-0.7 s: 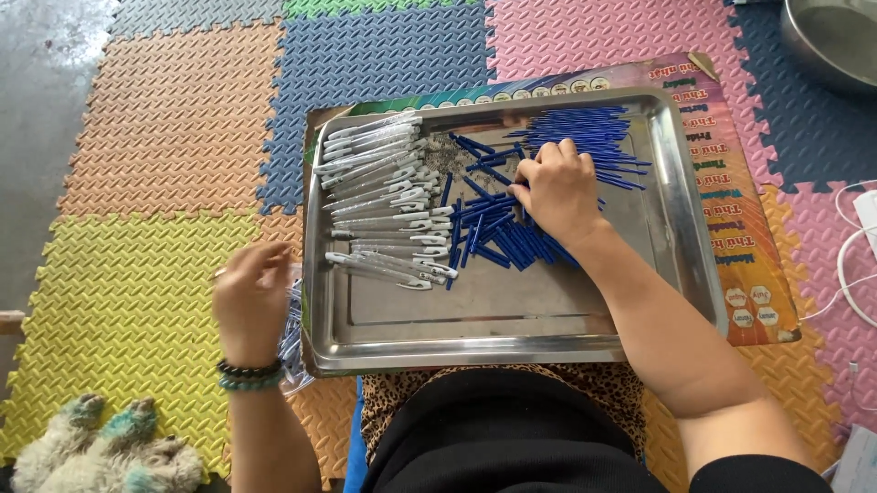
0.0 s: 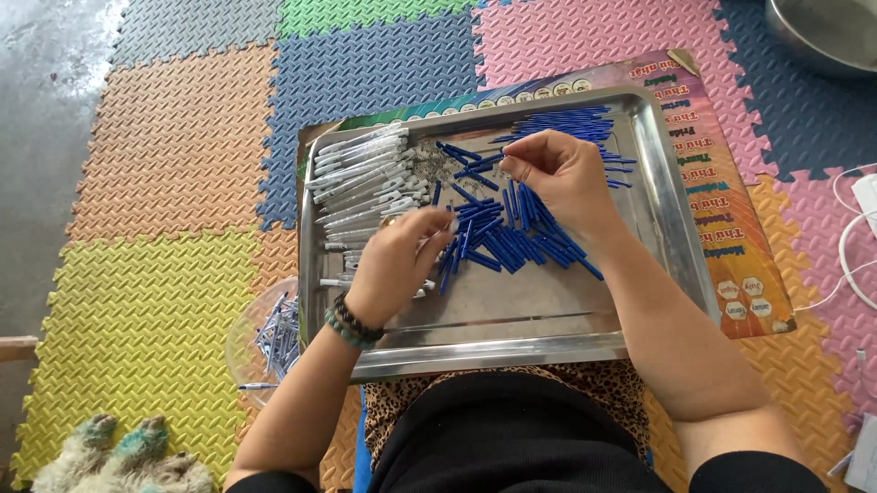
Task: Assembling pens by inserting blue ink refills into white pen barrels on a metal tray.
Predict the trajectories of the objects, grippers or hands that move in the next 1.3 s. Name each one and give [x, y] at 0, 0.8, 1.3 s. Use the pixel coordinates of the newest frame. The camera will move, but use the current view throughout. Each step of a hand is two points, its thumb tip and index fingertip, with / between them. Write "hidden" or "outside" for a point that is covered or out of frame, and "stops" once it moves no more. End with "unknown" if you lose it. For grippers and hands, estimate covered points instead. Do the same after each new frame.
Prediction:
small metal spring: [503, 156] [523, 158] hidden
left hand: [449, 239]/[452, 221] [468, 222]/[463, 204] [466, 239]/[465, 190]
right hand: [504, 167]/[507, 154] [530, 170]/[528, 167] [558, 182]/[558, 185]

